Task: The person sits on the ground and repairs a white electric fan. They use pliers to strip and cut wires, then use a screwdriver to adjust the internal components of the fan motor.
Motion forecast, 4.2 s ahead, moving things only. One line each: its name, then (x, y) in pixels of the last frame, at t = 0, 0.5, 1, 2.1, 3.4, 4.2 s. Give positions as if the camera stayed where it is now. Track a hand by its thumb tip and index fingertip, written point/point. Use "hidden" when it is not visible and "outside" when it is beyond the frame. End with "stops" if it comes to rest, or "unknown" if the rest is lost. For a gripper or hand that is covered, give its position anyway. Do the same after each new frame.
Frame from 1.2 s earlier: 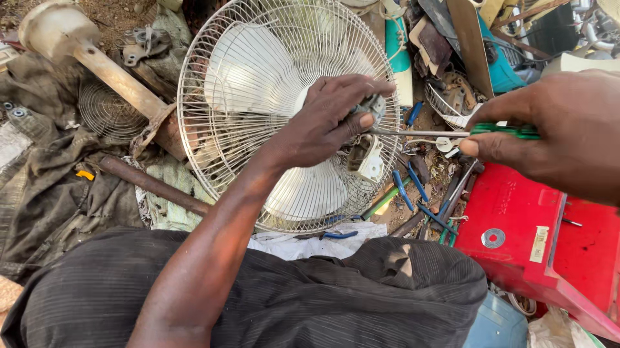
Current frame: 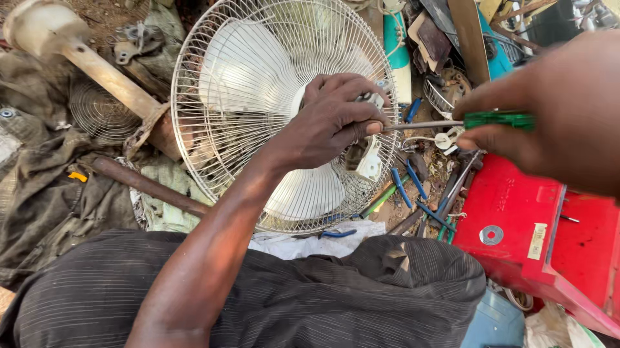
green-handled screwdriver: (463, 122) (462, 115) (463, 111) (455, 129) (488, 137) (474, 128)
left hand: (380, 132)/(382, 131) (380, 130)/(379, 133) (379, 131)/(380, 130) (371, 129)/(385, 115) (383, 139)/(385, 140) (382, 140)/(386, 141)
right hand: (485, 143)/(475, 114) (478, 132)/(484, 100) (468, 114)/(484, 100) (560, 121)/(531, 103) (607, 154)/(559, 163) (593, 136)/(538, 143)

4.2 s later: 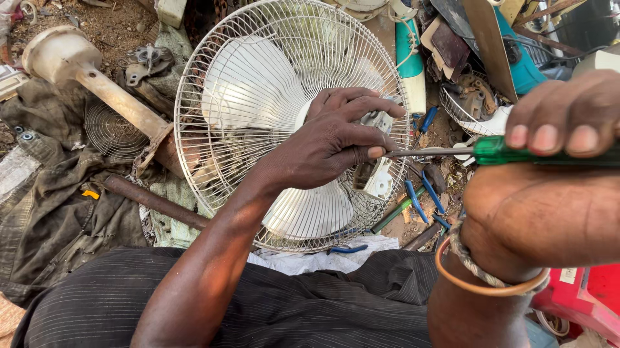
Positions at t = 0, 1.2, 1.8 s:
green-handled screwdriver: (480, 151) (482, 151) (472, 140)
left hand: (384, 159)/(390, 160) (382, 140)/(397, 107) (378, 140)/(392, 118)
right hand: (618, 165)/(554, 170) outside/(557, 144) outside/(553, 162)

